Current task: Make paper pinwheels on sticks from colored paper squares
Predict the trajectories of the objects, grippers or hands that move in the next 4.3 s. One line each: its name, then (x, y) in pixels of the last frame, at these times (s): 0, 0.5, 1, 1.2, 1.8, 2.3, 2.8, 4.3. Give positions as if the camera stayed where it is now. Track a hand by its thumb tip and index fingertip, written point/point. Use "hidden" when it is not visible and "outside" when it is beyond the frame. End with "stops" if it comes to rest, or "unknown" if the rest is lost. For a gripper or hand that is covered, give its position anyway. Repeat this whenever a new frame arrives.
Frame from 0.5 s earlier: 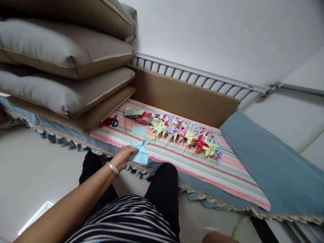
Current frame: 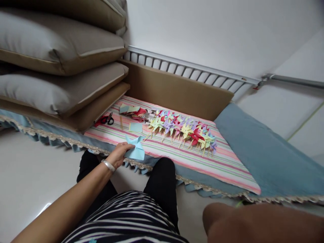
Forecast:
light blue paper pinwheel: (136, 148) (133, 143) (139, 146) (139, 146) (138, 147) (139, 147) (142, 150) (142, 152)
left hand: (136, 146)/(133, 148) (134, 142)/(131, 143) (141, 145)/(137, 146) (141, 145)/(137, 147) (140, 145)/(136, 146) (140, 148)/(138, 147) (143, 151)/(144, 149) (142, 153)/(141, 153)

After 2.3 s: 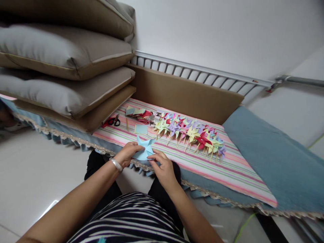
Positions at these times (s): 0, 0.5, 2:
light blue paper pinwheel: (145, 148) (148, 152) (148, 154)

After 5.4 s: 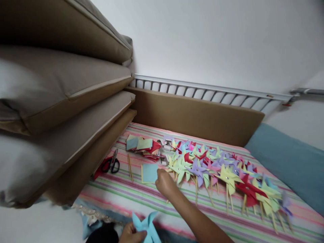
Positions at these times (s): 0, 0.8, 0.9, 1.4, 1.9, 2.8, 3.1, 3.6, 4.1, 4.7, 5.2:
light blue paper pinwheel: (147, 228) (147, 231) (147, 235) (146, 235) (145, 236) (141, 210) (147, 197) (176, 218) (183, 228) (189, 233) outside
left hand: (147, 230)/(147, 232) (148, 233)/(147, 236) (147, 234)/(147, 236) (146, 234)/(146, 235) (146, 235)/(147, 236) (141, 212)/(141, 214) (148, 200)/(139, 209) (186, 224)/(178, 212) (197, 235)/(189, 220) (201, 241)/(195, 231) outside/(200, 238)
right hand: (161, 178)/(157, 175) (161, 198)/(156, 196) (162, 199)/(157, 194) (157, 197)/(153, 197) (157, 192)/(153, 194) unknown

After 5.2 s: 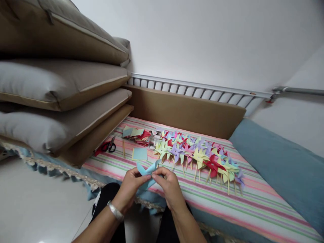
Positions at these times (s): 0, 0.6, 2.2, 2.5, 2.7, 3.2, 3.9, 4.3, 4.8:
light blue paper pinwheel: (147, 174) (150, 180) (113, 184) (115, 185) (113, 181) (135, 208) (143, 215) (136, 212) (134, 205)
wooden stick: (124, 148) (124, 148) hidden (130, 147) (129, 152) (137, 184) (142, 189) (137, 195) (136, 190)
left hand: (153, 176)/(153, 170) (155, 180)/(155, 175) (113, 182)/(114, 184) (114, 182)/(114, 185) (115, 180)/(116, 181) (136, 205)/(138, 209) (142, 214)/(144, 212) (135, 209)/(136, 209) (134, 201)/(135, 200)

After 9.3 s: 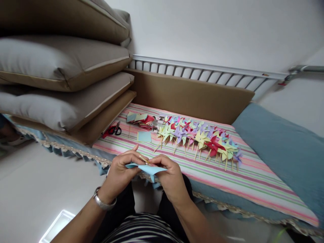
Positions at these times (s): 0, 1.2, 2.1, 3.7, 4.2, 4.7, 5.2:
light blue paper pinwheel: (147, 169) (145, 168) (146, 165) (193, 136) stops
wooden stick: (145, 161) hidden hidden (191, 150) stops
left hand: (146, 167)/(146, 167) (140, 166)/(141, 164) (144, 163)/(140, 160) unknown
right hand: (149, 165)/(148, 165) (148, 162)/(146, 162) (151, 161)/(149, 160) (193, 150)/(193, 150) (180, 172)/(176, 170) (171, 164)/(168, 162) (146, 142)/(145, 137)

